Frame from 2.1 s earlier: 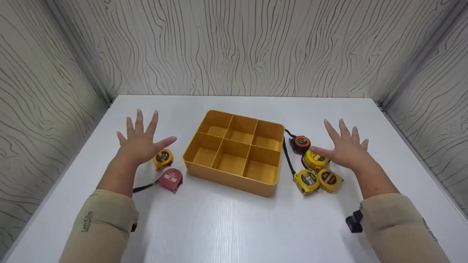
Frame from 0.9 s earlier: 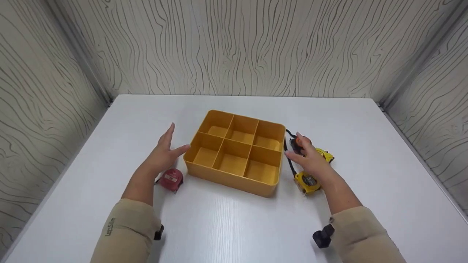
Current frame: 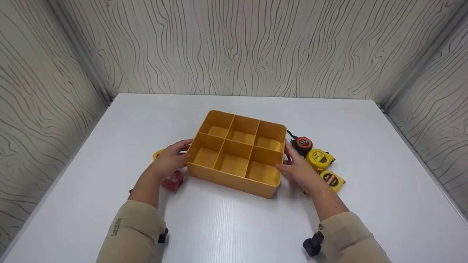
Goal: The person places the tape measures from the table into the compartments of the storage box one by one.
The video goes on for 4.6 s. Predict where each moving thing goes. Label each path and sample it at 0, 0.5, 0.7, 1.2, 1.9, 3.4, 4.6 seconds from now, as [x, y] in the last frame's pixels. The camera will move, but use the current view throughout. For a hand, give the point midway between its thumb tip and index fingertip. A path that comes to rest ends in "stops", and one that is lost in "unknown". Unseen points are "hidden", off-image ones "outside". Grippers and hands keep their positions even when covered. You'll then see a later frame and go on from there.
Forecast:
yellow six-compartment storage box: [237, 152] [238, 153] [238, 153] [241, 157] [243, 162] stops
left hand: [200, 154] [202, 157] [202, 156] [206, 155] [207, 160] stops
right hand: [285, 157] [286, 158] [286, 158] [288, 159] [290, 163] [313, 172] [308, 186]

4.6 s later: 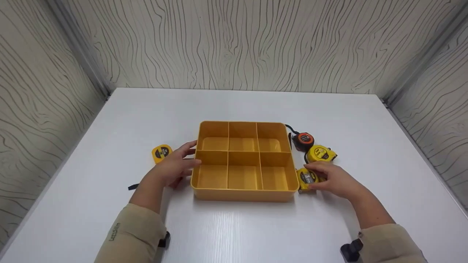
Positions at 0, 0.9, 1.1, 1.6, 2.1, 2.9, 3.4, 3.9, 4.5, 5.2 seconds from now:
yellow tape measure with gray label: [308, 179] [306, 181] [309, 178] [313, 166] [321, 149] [330, 123] [327, 104] [315, 101] [293, 120] [280, 123]
right hand: [310, 183] [309, 187] [312, 184] [318, 171] [324, 155] [336, 129] [334, 111] [321, 108] [298, 126] [286, 129]

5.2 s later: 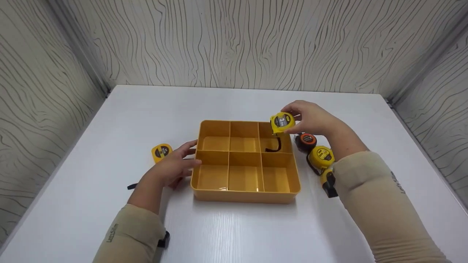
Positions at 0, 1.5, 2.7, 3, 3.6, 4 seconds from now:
yellow tape measure with gray label: [282, 123] [274, 140] [273, 146] stops
right hand: [289, 130] [279, 146] [284, 141] [284, 140] [297, 134] [313, 132]

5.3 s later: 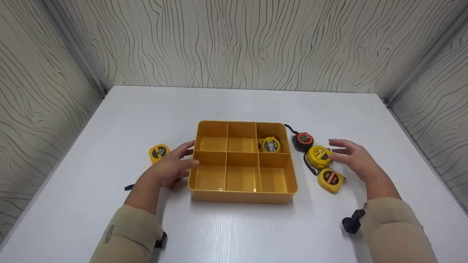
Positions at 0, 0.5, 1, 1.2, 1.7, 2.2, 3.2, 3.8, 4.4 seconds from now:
yellow tape measure with yellow-black label: [319, 156] [319, 156] [319, 156] [319, 156] [319, 156] [319, 156] [326, 146] [334, 127] [335, 115]
right hand: [334, 154] [330, 159] [327, 162] [326, 163] [325, 163] [324, 162] [332, 152] [340, 134] [340, 123]

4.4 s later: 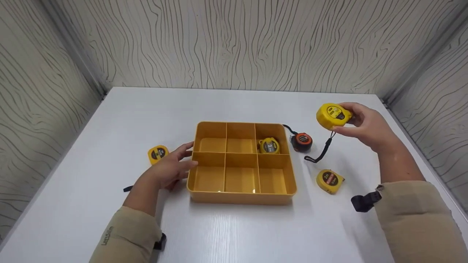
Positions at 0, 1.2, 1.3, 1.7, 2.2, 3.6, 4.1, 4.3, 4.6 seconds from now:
yellow tape measure with yellow-black label: [333, 116] [316, 108] [313, 109] [294, 131] [282, 153] [274, 170] [272, 182] stops
right hand: [339, 124] [324, 117] [322, 118] [301, 139] [289, 162] [280, 176] [282, 174] [282, 169] [282, 166]

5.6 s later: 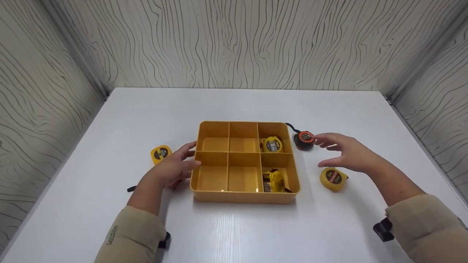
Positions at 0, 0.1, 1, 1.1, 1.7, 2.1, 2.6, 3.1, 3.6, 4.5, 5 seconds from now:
yellow tape measure with black-red label: [333, 179] [333, 179] [333, 178] [333, 178] [333, 177] [332, 174] [334, 164] [339, 150] [328, 137] [298, 118] [275, 120]
right hand: [319, 159] [325, 162] [336, 182] [336, 183] [337, 185] [337, 182] [340, 172] [343, 158] [334, 145] [305, 127] [283, 128]

